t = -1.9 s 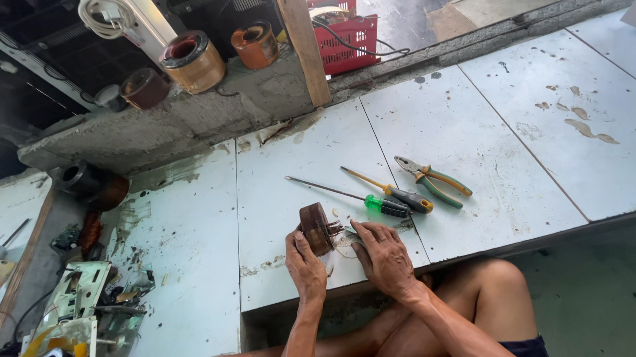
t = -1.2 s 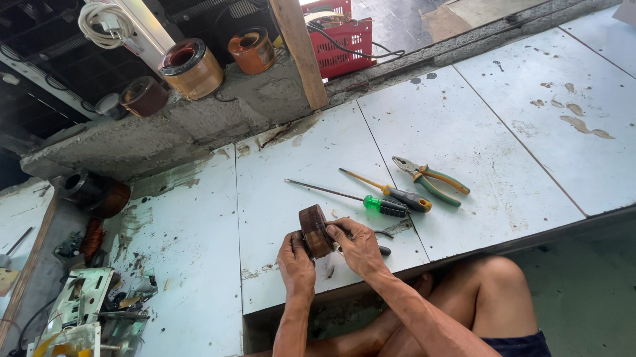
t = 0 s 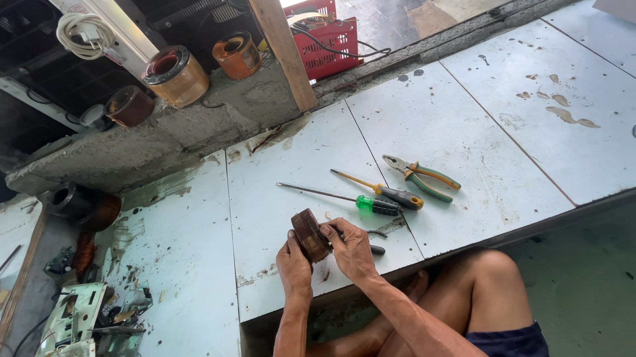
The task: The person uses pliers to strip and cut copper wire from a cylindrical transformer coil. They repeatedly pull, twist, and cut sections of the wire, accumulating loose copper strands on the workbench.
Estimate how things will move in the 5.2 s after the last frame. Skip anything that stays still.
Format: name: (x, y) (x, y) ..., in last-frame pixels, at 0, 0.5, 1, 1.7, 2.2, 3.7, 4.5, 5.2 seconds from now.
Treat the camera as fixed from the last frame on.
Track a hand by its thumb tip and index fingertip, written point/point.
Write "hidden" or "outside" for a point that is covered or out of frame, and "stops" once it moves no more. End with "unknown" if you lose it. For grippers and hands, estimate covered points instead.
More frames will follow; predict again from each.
bundle of copper wire strands: hidden hidden (327, 233) (326, 230) (326, 231) (322, 229) (301, 248) (295, 252)
left hand: (291, 231)/(312, 241) (295, 236)/(313, 241) (292, 237)/(310, 242) (290, 236)/(311, 241) (291, 236)/(311, 244) (299, 241)/(316, 248) (305, 241)/(312, 247) (279, 259)/(290, 265)
right hand: (324, 226)/(321, 233) (326, 224)/(325, 233) (328, 217)/(319, 226) (325, 224)/(325, 235) (322, 221)/(318, 232) (307, 235)/(319, 212) (309, 230)/(322, 236) (310, 228)/(317, 224)

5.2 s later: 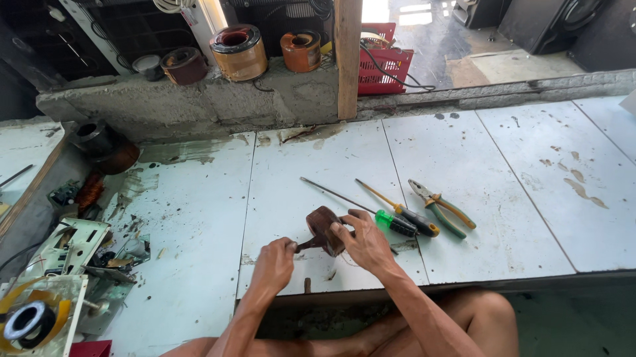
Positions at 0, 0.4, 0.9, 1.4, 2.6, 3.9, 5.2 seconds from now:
black-handled cutting pliers: (394, 253) (394, 253) (394, 253) (394, 253) (364, 249) (314, 257) (311, 244)
bundle of copper wire strands: (307, 245) (285, 218) (270, 231) (271, 222) (289, 218) stops
left hand: (292, 247)/(298, 256) (267, 214)/(272, 224) (250, 218)/(243, 239) (250, 215)/(252, 233) (281, 222)/(288, 220) (282, 227)/(291, 225) (282, 227)/(292, 226)
right hand: (334, 224)/(337, 224) (333, 227)/(337, 207) (315, 247)/(322, 211) (314, 236)/(314, 224) (360, 258)/(366, 238) (308, 261)/(305, 253) (309, 243)/(304, 258)

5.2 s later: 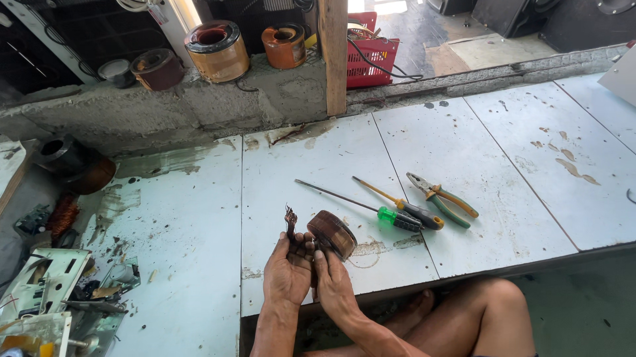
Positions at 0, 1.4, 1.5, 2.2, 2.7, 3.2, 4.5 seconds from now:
black-handled cutting pliers: (320, 252) (315, 276) (335, 272) (363, 258) (385, 246) stops
bundle of copper wire strands: (291, 228) (280, 223) (278, 217) (320, 220) (326, 225) (335, 222) (332, 223)
left hand: (284, 236)/(294, 233) (270, 233)/(281, 232) (267, 227)/(271, 231) (316, 221)/(324, 217) (326, 228)/(336, 212) (322, 226)/(337, 231) (320, 222)/(322, 241)
right hand: (317, 251)/(312, 266) (311, 284)/(316, 283) (333, 283)/(326, 262) (351, 222)/(330, 201) (350, 208)/(347, 212) (347, 239)/(333, 198) (364, 206)/(340, 205)

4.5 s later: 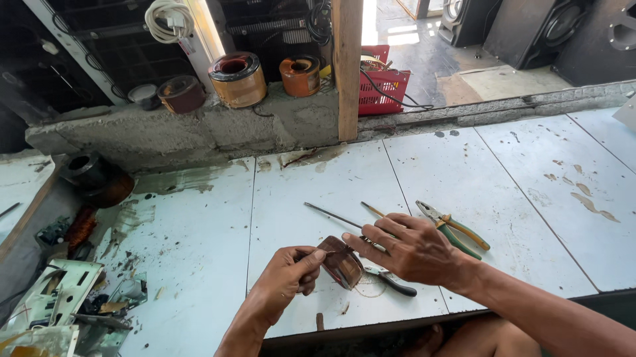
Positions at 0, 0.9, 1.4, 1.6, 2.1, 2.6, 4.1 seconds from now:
bundle of copper wire strands: (338, 252) (353, 271) (351, 264) (353, 270) (351, 267) (293, 185) (303, 164)
left hand: (326, 250)/(328, 269) (345, 282)/(355, 297) (334, 270)/(329, 298) (338, 274)/(343, 302) (306, 287)/(317, 285) (280, 203)/(285, 206) (347, 272)/(308, 245)
right hand: (370, 236)/(347, 235) (374, 250)/(369, 251) (372, 279)/(362, 245) (379, 247)/(368, 250) (379, 262)/(377, 264) (388, 266)/(389, 238) (370, 259)/(358, 261)

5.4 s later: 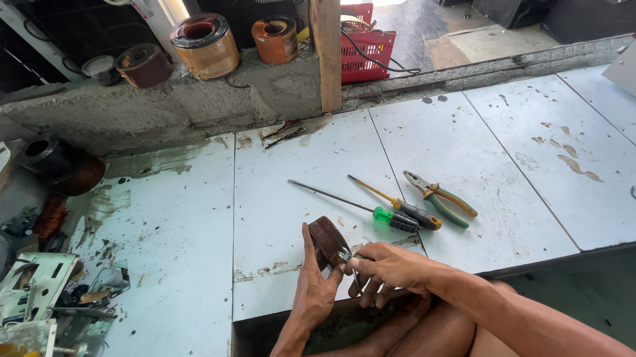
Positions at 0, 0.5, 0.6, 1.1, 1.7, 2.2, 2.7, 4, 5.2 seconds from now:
black-handled cutting pliers: (353, 268) (355, 266) (354, 264) (353, 260) (354, 252) (349, 253) (352, 260) (358, 265) (334, 266)
right hand: (347, 259)/(351, 277) (349, 260)/(353, 275) (348, 256)/(350, 273) (350, 260)/(359, 274) (349, 261)/(368, 268) (342, 258)/(361, 266) (351, 267)/(365, 271) (342, 269)/(364, 277) (346, 245)/(343, 249)

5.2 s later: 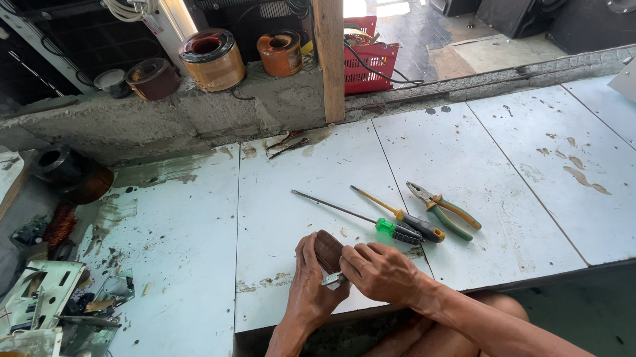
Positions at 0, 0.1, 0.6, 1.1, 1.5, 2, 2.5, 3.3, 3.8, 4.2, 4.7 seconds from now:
black-handled cutting pliers: (338, 278) (337, 275) (373, 240) (331, 289) (367, 276) (358, 280) (360, 275) (357, 271) (357, 273) (355, 272) (350, 256)
left hand: (346, 281)/(315, 234) (347, 279)/(314, 234) (350, 281)/(311, 232) (333, 271)/(311, 231) (352, 280)/(321, 231) (355, 283)/(322, 232) (354, 279)/(322, 232) (351, 280)/(318, 234) stops
right hand: (350, 256)/(347, 260) (348, 255)/(344, 257) (364, 242)/(361, 241) (333, 290)/(333, 280) (359, 283)/(368, 302) (351, 281)/(355, 297) (352, 276)/(359, 295) (350, 275)/(360, 286) (349, 277)/(366, 285) (342, 276)/(363, 285) (345, 256)/(341, 246)

